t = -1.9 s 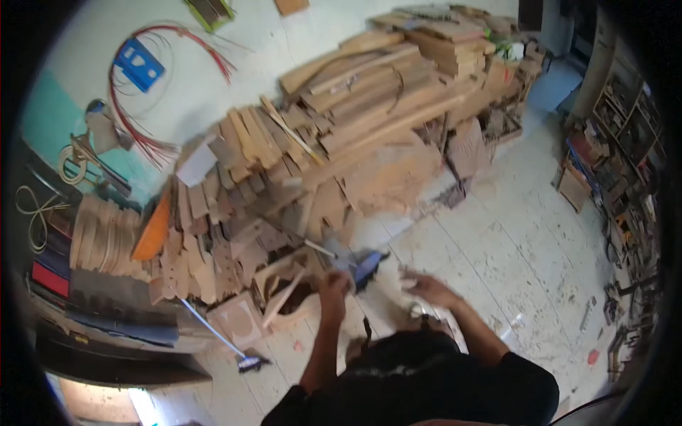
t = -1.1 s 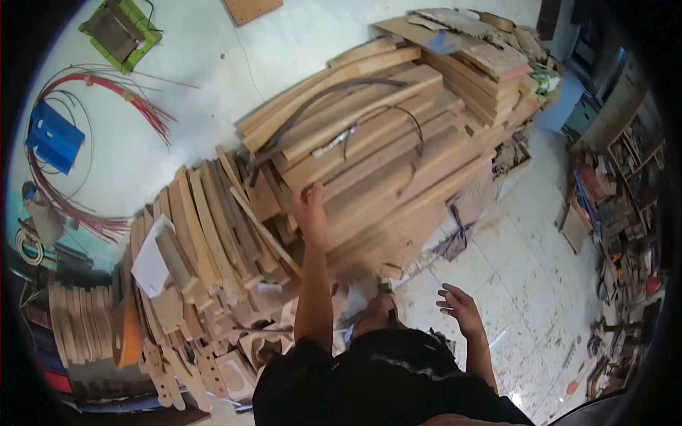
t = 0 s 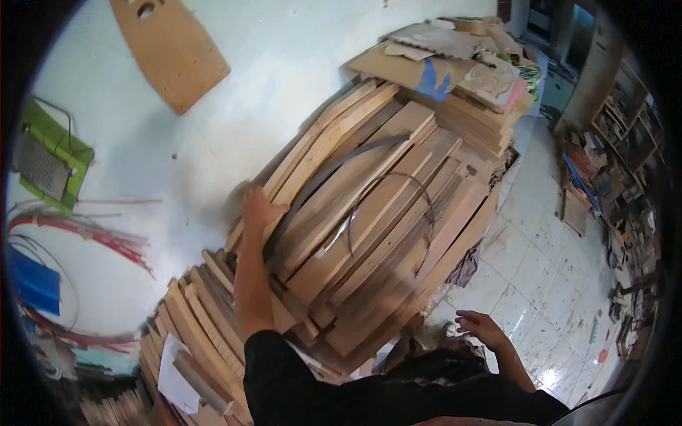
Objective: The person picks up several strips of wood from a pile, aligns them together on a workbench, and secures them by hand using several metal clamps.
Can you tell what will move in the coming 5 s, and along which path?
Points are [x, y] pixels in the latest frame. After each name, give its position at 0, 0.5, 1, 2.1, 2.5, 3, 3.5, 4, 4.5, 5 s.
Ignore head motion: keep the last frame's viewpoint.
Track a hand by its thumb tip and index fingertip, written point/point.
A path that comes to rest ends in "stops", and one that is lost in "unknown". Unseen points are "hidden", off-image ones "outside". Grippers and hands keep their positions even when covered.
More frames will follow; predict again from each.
pale angled wood strip: [304, 144] [315, 133] [345, 165] outside hidden hidden hidden hidden hidden hidden
wood strip with green end: hidden hidden [354, 170] [457, 425] outside hidden hidden hidden hidden hidden
pale angled wood strip: [320, 149] [330, 143] [356, 174] [453, 411] outside hidden hidden hidden hidden hidden
left hand: [285, 209]/[259, 190] [293, 206]/[262, 193] [362, 237]/[326, 232] outside unknown
right hand: [463, 322]/[459, 315] [424, 269]/[409, 261] [371, 140]/[351, 148] [441, 363]/[386, 376] outside unknown

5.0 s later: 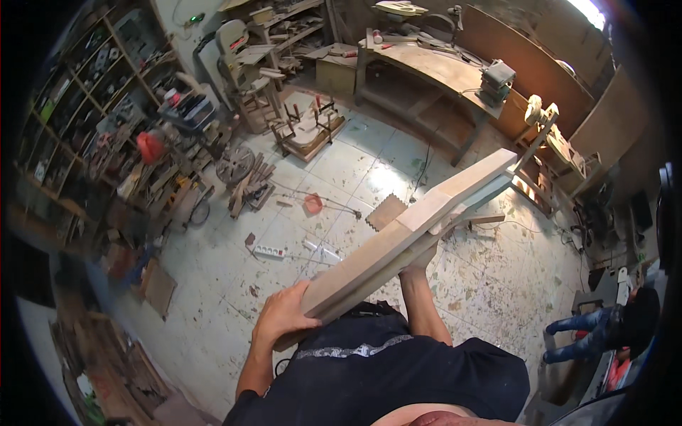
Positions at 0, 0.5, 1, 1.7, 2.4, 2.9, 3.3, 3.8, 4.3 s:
pale angled wood strip: [396, 234] [399, 148] [390, 103] [393, 51] [411, 50] [419, 47] [425, 53] stops
wood strip with green end: [407, 246] [405, 150] [392, 104] [396, 60] [414, 54] [421, 51] [425, 60] [423, 62] [420, 69]
pale angled wood strip: [412, 252] [382, 59] [373, 21] [407, 20] [415, 11] [426, 12] [436, 27] [432, 26] [426, 31]
left hand: [318, 321]/[310, 287] [322, 201]/[322, 179] [317, 135]/[320, 124] [344, 82]/[341, 76] [363, 52]/[365, 51] [377, 49]/[377, 46] [386, 55]/[384, 51] [387, 63]/[385, 58] [383, 66]/[381, 60]
right hand: [439, 231]/[421, 213] [433, 144]/[415, 133] [417, 102]/[403, 92] [409, 60]/[395, 54] [425, 60]/[414, 54] [430, 56]/[419, 50] [434, 65]/[422, 61] [437, 67]/[425, 66] [430, 69]/[434, 78]

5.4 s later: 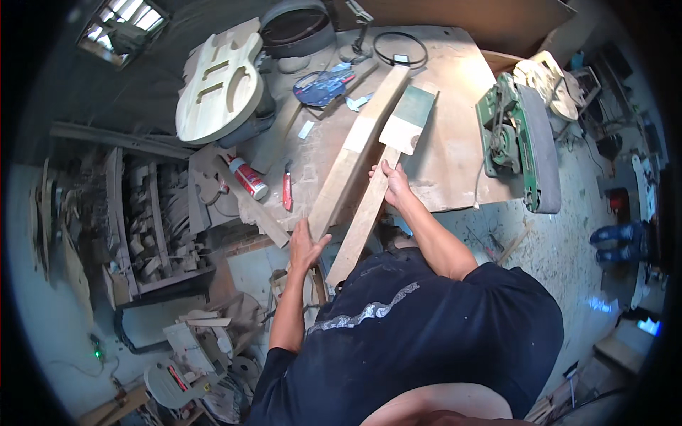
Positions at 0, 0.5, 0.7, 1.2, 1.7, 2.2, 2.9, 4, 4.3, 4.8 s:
wood strip with green end: [376, 186] [385, 182] [376, 181] [346, 155] [410, 177] [410, 191] [396, 198] stops
pale angled wood strip: [362, 183] [362, 183] [362, 183] [362, 183] [386, 174] [382, 171] [375, 184] stops
left hand: [329, 237]/[308, 222] [325, 233]/[309, 217] [319, 233]/[303, 220] [286, 248]/[287, 246] [356, 251]/[342, 239] [347, 243]/[330, 228] [343, 309]/[331, 310] [343, 310]/[337, 307] [369, 291]/[364, 288] [386, 332]/[382, 331]
right hand: [383, 161]/[386, 161] [398, 156]/[401, 156] [388, 152]/[392, 153] [349, 134]/[354, 134] [422, 144]/[424, 145] [416, 163]/[418, 164] [403, 184]/[402, 191] [463, 291]/[462, 297] [479, 346]/[476, 351] [516, 318]/[513, 322]

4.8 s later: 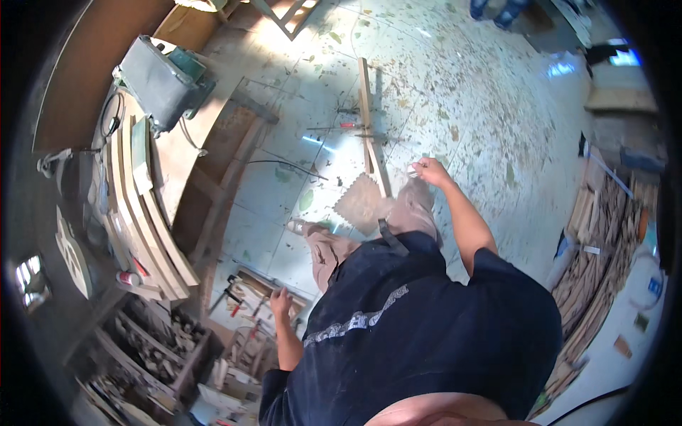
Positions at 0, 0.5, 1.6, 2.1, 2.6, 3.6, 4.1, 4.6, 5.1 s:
long glued wooden neck blank: [370, 128] [370, 128] [359, 149] [350, 154] [292, 256] [109, 332] [117, 255] [137, 253] [136, 256]
green C-clamp: [369, 136] [369, 136] [357, 128] [393, 123] [327, 208] [74, 289] [93, 235] [115, 243] [113, 238]
green C-clamp: hidden [359, 106] [365, 122] [426, 147] [382, 230] [101, 261] [114, 234] [126, 213] [122, 216]
bar clamp with red handle: [343, 127] [343, 127] hidden hidden hidden hidden [119, 201] [142, 186] [140, 183]
small wooden block: [368, 157] [368, 157] [371, 141] [398, 155] [353, 258] [105, 293] [111, 246] [131, 254] [126, 256]
left hand: [283, 288]/[283, 288] [386, 315]/[385, 319] [455, 295]/[454, 296] [381, 216]/[364, 221] [304, 295]/[274, 309] [117, 371]/[109, 363] [117, 303]/[108, 289] [134, 298]/[128, 278] [129, 299]/[125, 280]
right hand: [412, 167]/[416, 172] [420, 148]/[422, 146] [384, 129]/[388, 127] [417, 121]/[426, 130] [362, 196]/[362, 198] [68, 306]/[59, 283] [96, 256]/[90, 238] [136, 274]/[127, 261] [136, 266]/[127, 259]

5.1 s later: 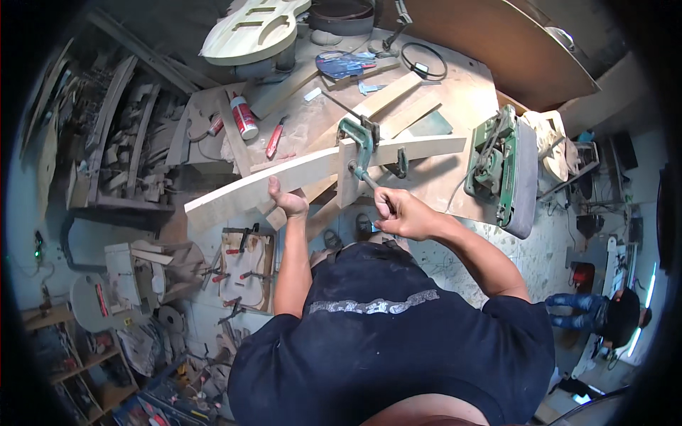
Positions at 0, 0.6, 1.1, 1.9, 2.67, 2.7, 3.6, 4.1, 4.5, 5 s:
long glued wooden neck blank: [320, 166] [323, 148] [325, 148] [323, 148] [320, 152] [320, 152] [316, 144] [310, 133] [315, 148] [305, 156]
green C-clamp: [359, 142] [368, 130] [368, 131] [371, 136] [372, 142] [371, 142] [363, 112] [345, 108] [330, 85] [293, 114]
bar clamp with red handle: [350, 112] [363, 103] [365, 104] [365, 106] [361, 107] [360, 107] [359, 97] [359, 92] [363, 114] [363, 110]
small wooden block: [347, 174] [356, 164] [354, 165] [366, 167] [365, 177] [364, 177] [317, 222] stops
left hand: [268, 177]/[281, 154] [290, 145]/[284, 126] [285, 147]/[296, 131] [292, 143]/[297, 128] [293, 148]/[297, 132] [293, 148]/[297, 132] [295, 134]/[301, 123] [289, 127]/[288, 116] [286, 145]/[287, 127] [282, 157]/[280, 136]
right hand: [381, 224]/[391, 210] [419, 191]/[413, 177] [435, 177]/[427, 173] [408, 174]/[413, 156] [361, 166]/[377, 152] [362, 164]/[378, 152] [373, 109]/[364, 120] [366, 101]/[351, 116] [329, 80]/[331, 94] [295, 125]/[290, 112]

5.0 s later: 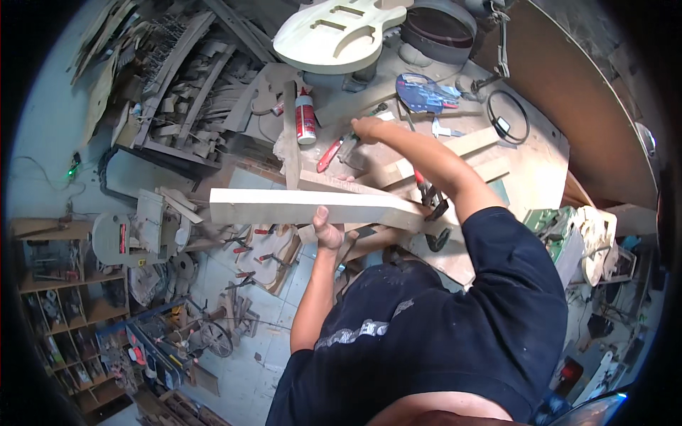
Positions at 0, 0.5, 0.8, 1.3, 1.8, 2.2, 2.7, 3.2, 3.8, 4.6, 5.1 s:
long glued wooden neck blank: [346, 208] [365, 211] [376, 211] [370, 230] [384, 201] [399, 195] [393, 206] stops
green C-clamp: [357, 133] [383, 141] stops
green C-clamp: [437, 239] [440, 239] [444, 242] [430, 243] [454, 153] [446, 161] [443, 173] stops
bar clamp with red handle: [421, 179] [423, 172] [428, 177] [421, 185] [439, 152] [423, 198] [434, 230] [426, 238] [424, 239] [425, 241] [422, 234]
left hand: [321, 207]/[329, 174] [319, 207]/[324, 172] [315, 205]/[324, 172] [307, 231]/[319, 205] [291, 218]/[318, 186] [322, 200]/[336, 188] [339, 223]/[352, 219] [331, 221]/[346, 225] [334, 222]/[343, 224] [332, 222]/[341, 225] [332, 216]/[341, 218]
right hand: [355, 146]/[355, 129] [417, 131]/[418, 131] [457, 193]/[458, 196] [421, 192]/[429, 196] [452, 143]/[455, 145] [459, 155]/[456, 156] [468, 175]/[468, 170] [467, 175]/[468, 175] [474, 176]/[472, 182] [455, 172]/[457, 177] [451, 220]/[446, 218]

